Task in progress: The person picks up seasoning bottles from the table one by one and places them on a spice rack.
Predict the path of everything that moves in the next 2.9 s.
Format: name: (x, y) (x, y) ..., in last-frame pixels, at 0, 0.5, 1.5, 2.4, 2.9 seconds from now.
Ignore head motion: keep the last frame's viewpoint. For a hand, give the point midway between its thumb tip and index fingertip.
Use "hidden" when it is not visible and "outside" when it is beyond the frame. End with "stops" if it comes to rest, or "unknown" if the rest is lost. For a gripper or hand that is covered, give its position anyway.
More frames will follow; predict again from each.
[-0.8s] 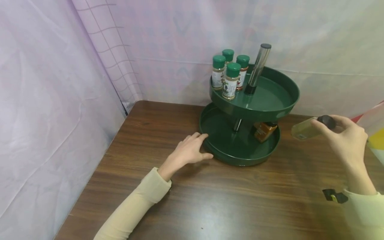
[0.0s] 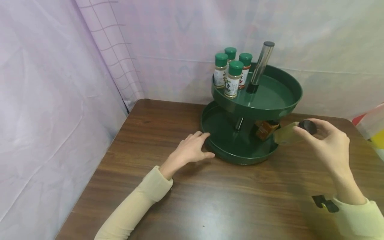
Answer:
black-capped bottle of greenish seasoning: (294, 132) (278, 132) (258, 133) (254, 134) (254, 134)
right hand: (300, 127) (280, 127) (254, 126) (251, 128) (250, 126)

